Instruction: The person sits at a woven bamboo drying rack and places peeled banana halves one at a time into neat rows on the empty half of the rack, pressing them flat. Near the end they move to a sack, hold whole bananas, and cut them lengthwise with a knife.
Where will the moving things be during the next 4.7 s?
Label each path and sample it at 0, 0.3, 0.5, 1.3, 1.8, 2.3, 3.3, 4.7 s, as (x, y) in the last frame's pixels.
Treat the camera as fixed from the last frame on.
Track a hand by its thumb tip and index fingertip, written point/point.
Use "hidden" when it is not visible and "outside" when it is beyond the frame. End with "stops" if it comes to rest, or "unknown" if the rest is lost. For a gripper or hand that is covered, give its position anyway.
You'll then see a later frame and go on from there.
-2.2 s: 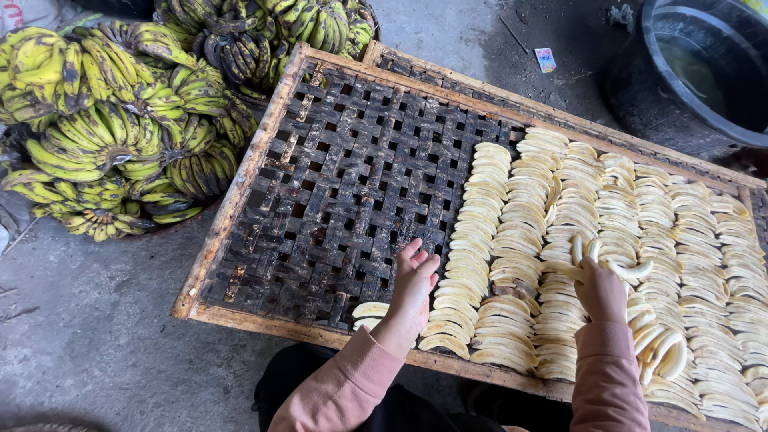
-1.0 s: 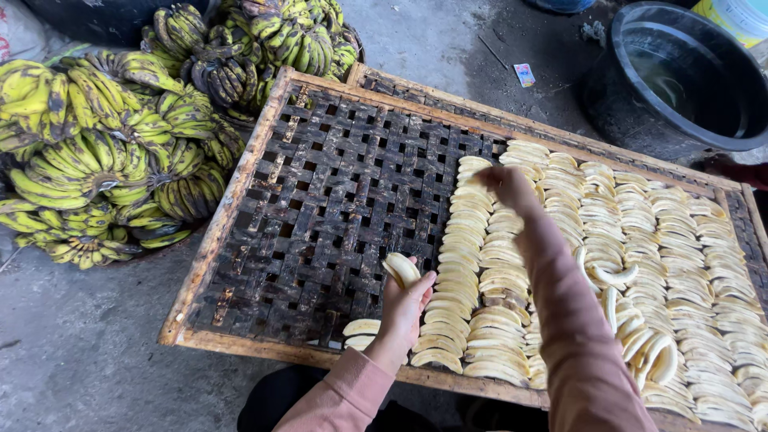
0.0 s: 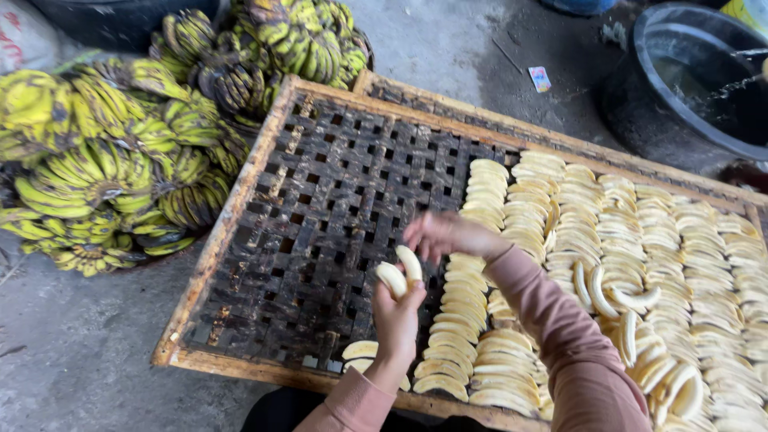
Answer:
handful of peeled banana halves: (392, 278) (379, 283) (383, 281) (388, 294) (388, 301) (397, 301) (384, 283) (402, 333)
peeled banana slice: (409, 260) (411, 246) (453, 155) (491, 154) hidden hidden hidden hidden
peeled banana slice: hidden hidden hidden (408, 280) (469, 152) (491, 150) hidden hidden
left hand: (419, 284)/(407, 270) (409, 283)/(392, 269) (412, 282)/(397, 269) (417, 283)/(412, 280) (401, 286)/(393, 287) (396, 288)/(394, 275) (386, 286)/(384, 270) (369, 332)/(374, 336)
right hand: (426, 222)/(413, 235) (425, 233)/(419, 228) (464, 149)/(462, 146) (416, 292)/(404, 277) (473, 145)/(472, 138) (506, 132)/(503, 117) (494, 127)/(495, 119) (399, 328)/(401, 322)

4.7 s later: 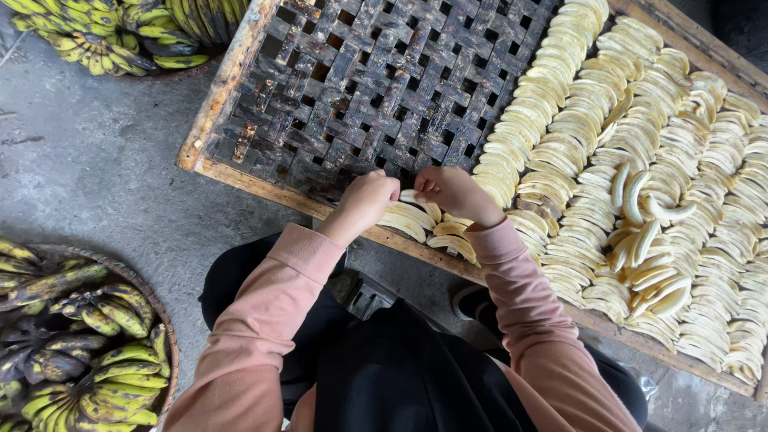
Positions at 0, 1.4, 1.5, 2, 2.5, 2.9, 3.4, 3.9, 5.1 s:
handful of split peeled bananas: (628, 192) hidden hidden (654, 183) (476, 149) (408, 135) (410, 125) (409, 124) (414, 119)
left hand: (386, 193)/(390, 197) (424, 179)/(425, 162) (423, 177)/(424, 159) (458, 192)/(458, 160) (458, 189)/(449, 184) (426, 133)/(427, 132) (424, 136)/(422, 127) (418, 135)/(415, 126) (427, 136)/(423, 130)
right hand: (417, 195)/(419, 189) (596, 191)/(636, 172) (596, 185)/(638, 169) (632, 172)/(645, 149) (500, 121)/(515, 98) (447, 169)/(449, 153) (589, 27)/(588, 22) (622, 7)/(629, 12) (631, 39)/(632, 17)

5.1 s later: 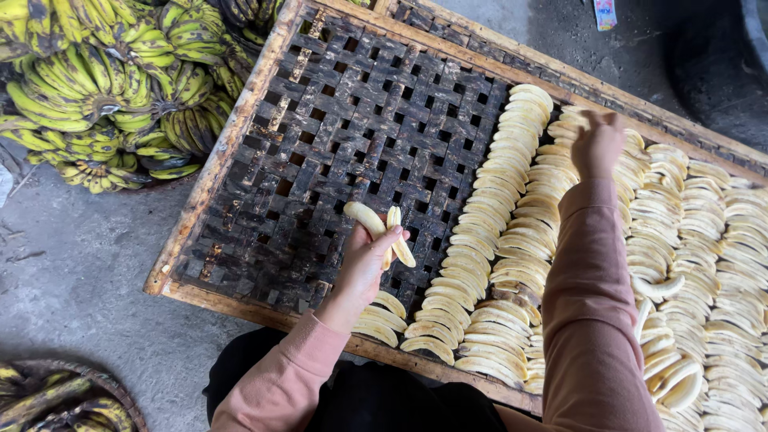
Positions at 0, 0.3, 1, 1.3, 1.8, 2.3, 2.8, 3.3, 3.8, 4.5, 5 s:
handful of split peeled bananas: (374, 223) (375, 222) (382, 224) (374, 215) (371, 215) (377, 218) (382, 219) (401, 220) (366, 224) (383, 220) (394, 235)
peeled banana slice: (401, 246) (403, 244) (406, 259) (453, 174) (560, 109) (552, 120) stops
peeled banana slice: hidden hidden hidden hidden hidden hidden hidden (423, 215) (387, 272) (394, 272) (399, 272)
left hand: (397, 229)/(394, 221) (400, 227)/(393, 219) (416, 236)/(412, 229) (406, 230)/(393, 218) (402, 226)/(393, 218) (390, 222)/(394, 213) (385, 220)/(394, 211) (413, 237)/(405, 221) (372, 223)/(375, 216) (379, 219)/(375, 206) (371, 233)/(362, 223)
right hand: (583, 121)/(579, 103) (537, 112)/(542, 106) (416, 234)/(404, 225) (475, 171)/(475, 164) (573, 102)/(581, 103) (560, 104)/(563, 108) (559, 102)/(565, 98) (419, 232)/(416, 223) (403, 286)/(399, 277) (379, 284)/(370, 269) (412, 239)/(408, 232)

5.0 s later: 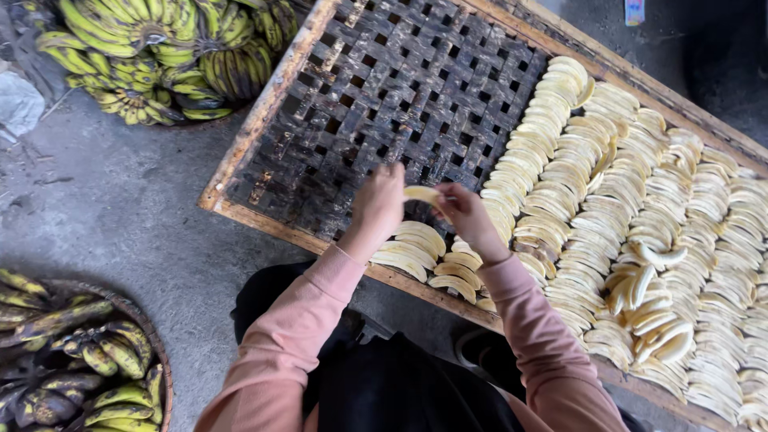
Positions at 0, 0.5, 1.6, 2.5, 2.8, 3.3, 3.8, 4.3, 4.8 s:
handful of split peeled bananas: (420, 193) (430, 221) hidden hidden hidden hidden hidden hidden hidden
curved split peeled banana: (661, 258) (661, 258) (680, 247) (398, 151) (438, 185) (453, 199) (462, 203) stops
left hand: (398, 189)/(391, 179) (400, 214)/(402, 205) (433, 216)/(445, 198) (404, 145)/(406, 136) (444, 190)/(438, 149) (439, 181)/(426, 140) (434, 186)/(427, 154) (446, 197)/(441, 165) (441, 196)/(437, 167)
right hand: (437, 199)/(432, 192) (479, 218)/(478, 200) (657, 245)/(665, 230) (427, 204)/(427, 196) (459, 180)/(445, 172) (466, 199)/(461, 192) (602, 239)/(648, 229) (632, 284)/(668, 288) (629, 271)/(643, 276)

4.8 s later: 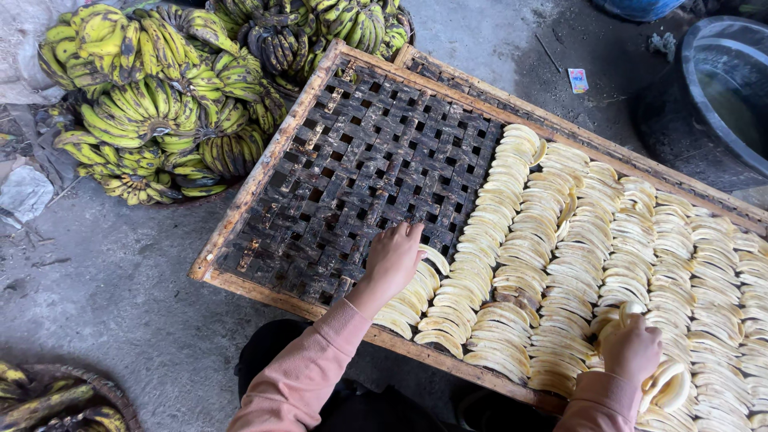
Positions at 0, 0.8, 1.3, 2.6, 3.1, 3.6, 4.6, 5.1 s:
bunch of peeled banana halves: (668, 385) (668, 385) hidden (663, 370) (598, 307) (413, 230) (370, 216) (368, 216)
peeled banana slice: hidden hidden hidden hidden hidden hidden (436, 230) (425, 245)
left hand: (422, 252)/(416, 225) (423, 261)/(417, 232) (429, 263)/(421, 238) (437, 274)/(437, 246) (475, 278)/(471, 267) (413, 225)/(421, 218) (372, 199)/(367, 198) (363, 196)/(366, 198)
right hand: (618, 314)/(633, 318) (596, 319)/(626, 318) (663, 339)/(715, 349) (652, 365)/(673, 369) (590, 314)/(594, 294) (424, 240)/(421, 212) (436, 232)/(436, 231) (428, 242)/(425, 237)

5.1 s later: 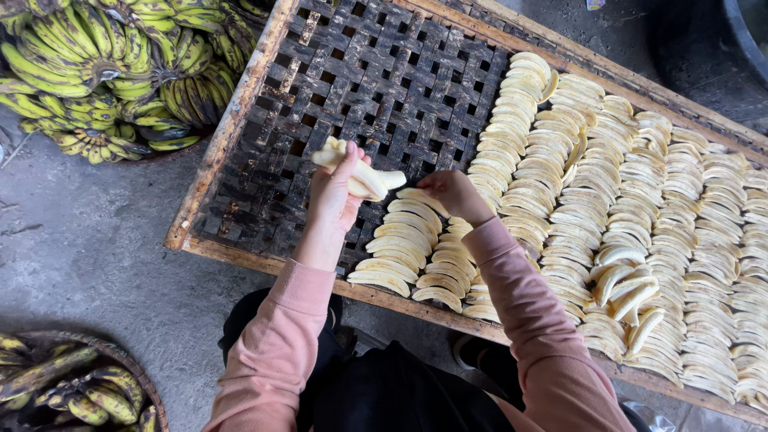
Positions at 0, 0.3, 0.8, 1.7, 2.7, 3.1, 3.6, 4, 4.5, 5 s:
bunch of peeled banana halves: (358, 172) (366, 177) (363, 174) (372, 168) (372, 171) (372, 166) (372, 180) (394, 172) (436, 135) (444, 147)
peeled banana slice: hidden hidden (412, 159) hidden (432, 175) (432, 175) hidden hidden hidden hidden
peeled banana slice: hidden hidden hidden (396, 168) (418, 151) (439, 164) (435, 165) hidden hidden hidden
peeled banana slice: hidden hidden hidden hidden hidden hidden (431, 138) (437, 155) stops
left hand: (351, 146)/(355, 147) (371, 154)/(373, 157) (367, 159)/(365, 156) (389, 163)/(379, 152) (375, 148)/(380, 152) (354, 151)/(362, 139) (367, 158)/(370, 167) (395, 169)/(384, 144) (412, 166)/(376, 136) (410, 171)/(384, 144)
right hand: (424, 191)/(420, 185) (405, 189)/(407, 162) (420, 168)/(422, 155) (399, 183)/(393, 156) (437, 142)/(433, 136) (459, 164)/(454, 159) (427, 138)/(421, 131) (434, 147)/(433, 142) (454, 135)/(450, 127) (561, 189)/(581, 173)

